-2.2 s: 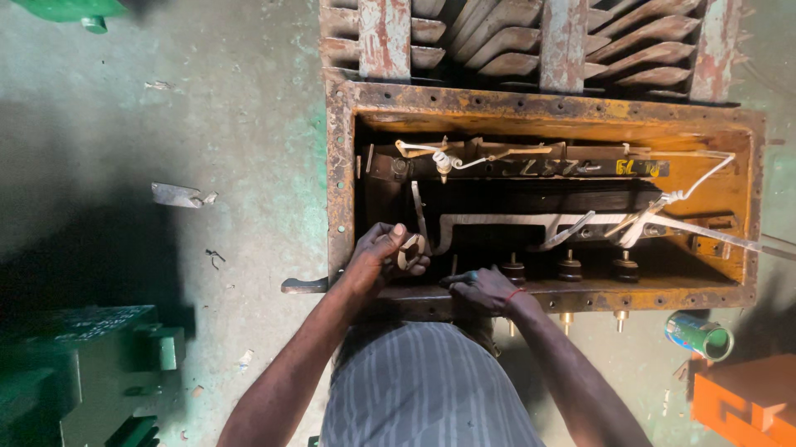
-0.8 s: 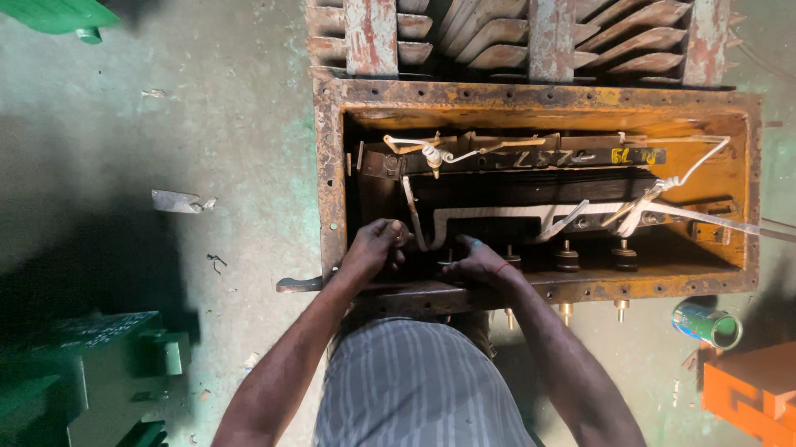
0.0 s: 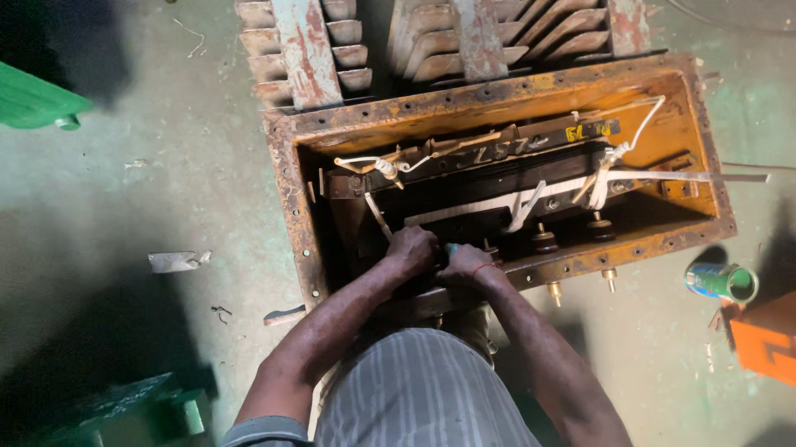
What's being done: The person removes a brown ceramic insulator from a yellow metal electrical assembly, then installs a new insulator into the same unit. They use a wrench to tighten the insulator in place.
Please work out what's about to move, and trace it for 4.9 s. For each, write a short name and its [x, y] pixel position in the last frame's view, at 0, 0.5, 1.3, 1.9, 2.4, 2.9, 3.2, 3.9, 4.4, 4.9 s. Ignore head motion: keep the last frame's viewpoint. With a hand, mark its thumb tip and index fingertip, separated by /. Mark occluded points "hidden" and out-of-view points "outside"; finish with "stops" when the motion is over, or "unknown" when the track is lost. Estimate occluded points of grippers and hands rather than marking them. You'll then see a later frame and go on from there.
brown ceramic insulator with brass stud: [439, 256] [428, 269] [414, 277] [417, 270] [426, 270] stops
left hand: [436, 248]/[432, 247] [428, 263]/[428, 256] [413, 263]/[412, 259] [417, 263]/[417, 255] [426, 264]/[427, 256] [426, 264]/[428, 256] [426, 266]/[423, 257] [427, 261]/[428, 253] [422, 260]/[423, 256] [421, 263]/[433, 251]
right hand: [437, 278]/[447, 253] [449, 337]/[458, 336] [416, 330]/[420, 318] [423, 335]/[429, 326] [438, 333]/[432, 325] stops

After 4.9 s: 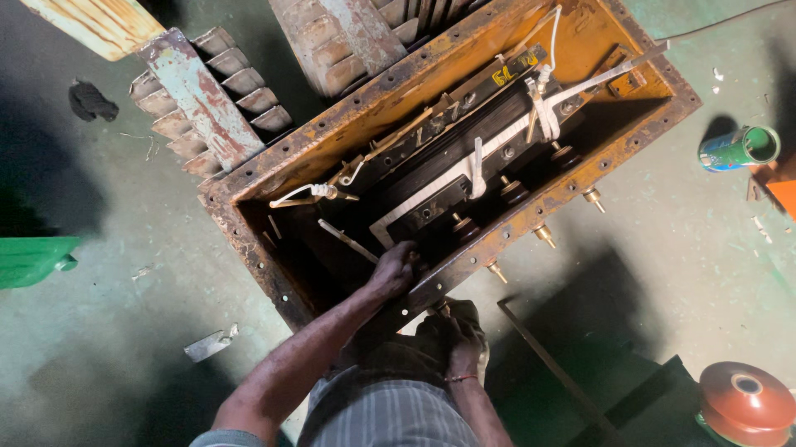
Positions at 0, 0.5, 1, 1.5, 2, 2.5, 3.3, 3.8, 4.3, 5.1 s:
brown ceramic insulator with brass stud: [419, 266] [422, 268] [423, 308] [396, 301] [384, 295] [390, 299] [399, 301] [404, 307] [407, 286] [418, 298]
left hand: [411, 257]/[418, 241] [421, 254]/[422, 246] [403, 263]/[408, 258] [383, 264]/[390, 256] [377, 262]/[380, 258] [384, 270]/[389, 258] [404, 282]/[414, 263] [385, 285]/[390, 253] [393, 269]/[411, 278] [415, 295]/[420, 293]
right hand: [459, 312]/[445, 309] [459, 308]/[448, 314] [445, 320]/[437, 318] [419, 320]/[414, 317] [410, 316]/[392, 327] [414, 322]/[400, 325] [412, 318]/[402, 320] [423, 322]/[406, 333] [448, 343]/[437, 341] [459, 352]/[455, 343]

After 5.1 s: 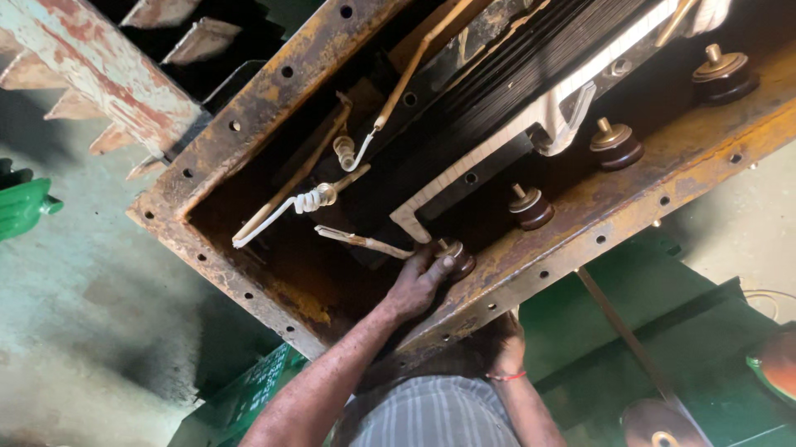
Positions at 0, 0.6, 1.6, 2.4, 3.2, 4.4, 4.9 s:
left hand: [452, 259]/[457, 247] [436, 276]/[429, 266] [456, 256]/[441, 257] [441, 244]/[449, 247] [457, 256]/[449, 243] [433, 241]/[426, 245] [451, 269]/[431, 249]
right hand: [501, 305]/[494, 289] [498, 313]/[483, 309] [479, 304]/[465, 294] [489, 301]/[475, 288] [491, 303]/[472, 293] [471, 303]/[463, 291] [448, 300]/[454, 282]

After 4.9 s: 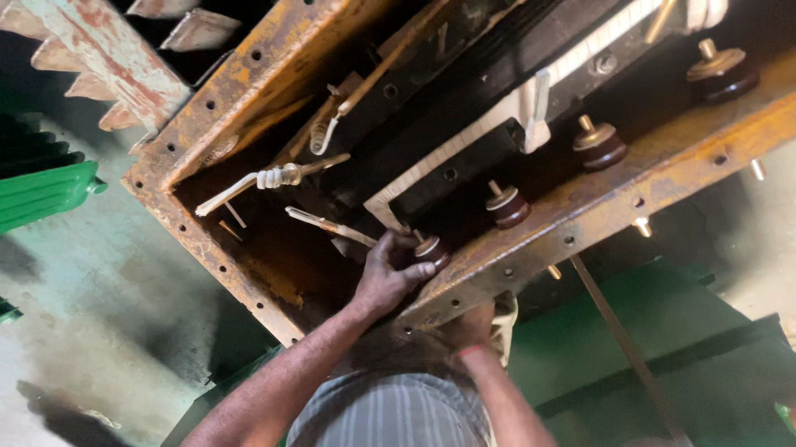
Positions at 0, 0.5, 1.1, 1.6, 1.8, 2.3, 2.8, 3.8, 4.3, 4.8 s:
left hand: [434, 267]/[417, 246] [439, 274]/[425, 250] [433, 260]/[432, 252] [439, 255]/[430, 253] [435, 249]/[427, 252] [433, 245]/[420, 244] [426, 236]/[435, 244] [425, 238]/[438, 242] [440, 232]/[431, 251] [428, 245]/[438, 245]
right hand: [439, 302]/[447, 284] [461, 315]/[466, 288] [486, 303]/[487, 280] [475, 293]/[475, 273] [464, 299]/[466, 280] [453, 308]/[456, 285] [457, 292]/[457, 271] [453, 307]/[456, 288] [453, 315]/[464, 285] [446, 305]/[451, 289]

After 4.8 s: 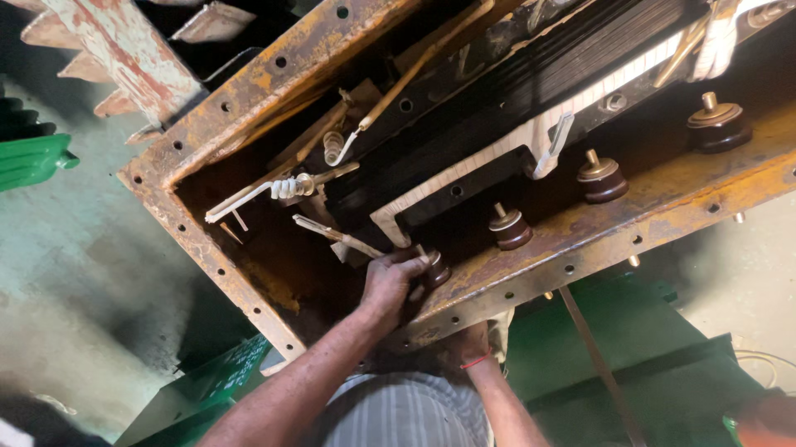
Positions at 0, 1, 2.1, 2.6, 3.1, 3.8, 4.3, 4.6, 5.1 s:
brown ceramic insulator with brass stud: [433, 268] [433, 268] [436, 270] [437, 270] [432, 268] [432, 268] [418, 254] [416, 253] [418, 247]
metal wrench: hidden hidden hidden hidden hidden [465, 310] [421, 309] [428, 297] hidden
left hand: [425, 258]/[433, 258] [427, 258]/[436, 262] [411, 254]/[425, 258] [421, 260]/[436, 259] [400, 267]/[417, 260] [401, 252]/[413, 234] [394, 233]/[395, 230] [382, 239]/[397, 233] [390, 230]/[402, 228]
right hand: [434, 314]/[440, 299] [456, 305]/[457, 282] [467, 320]/[466, 298] [467, 327]/[468, 295] [439, 307]/[452, 282] [455, 316]/[471, 279] [431, 311]/[449, 280] [413, 288]/[415, 272] [424, 276]/[421, 262]

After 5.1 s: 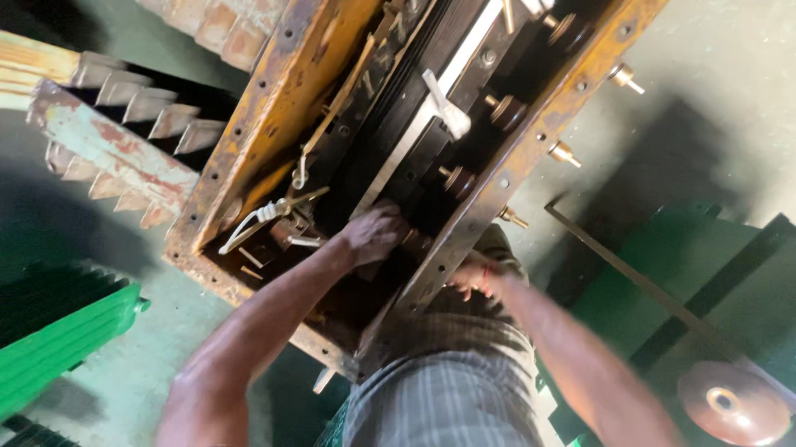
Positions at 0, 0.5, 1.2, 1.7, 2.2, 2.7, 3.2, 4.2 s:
brown ceramic insulator with brass stud: [417, 245] [423, 242] [433, 246] [435, 246] [435, 241] [432, 232] [426, 243] [398, 226]
left hand: [391, 243]/[400, 237] [402, 242]/[404, 235] [417, 245]/[419, 241] [416, 247]/[417, 244] [411, 243]/[415, 237] [411, 232]/[415, 226] [402, 247]/[402, 242] [381, 225]/[396, 210]
right hand: [439, 273]/[433, 264] [441, 270]/[437, 258] [462, 267]/[457, 261] [455, 273]/[453, 260] [449, 270]/[452, 260] [451, 257]/[449, 247] [444, 261]/[433, 259] [557, 296]/[549, 290]

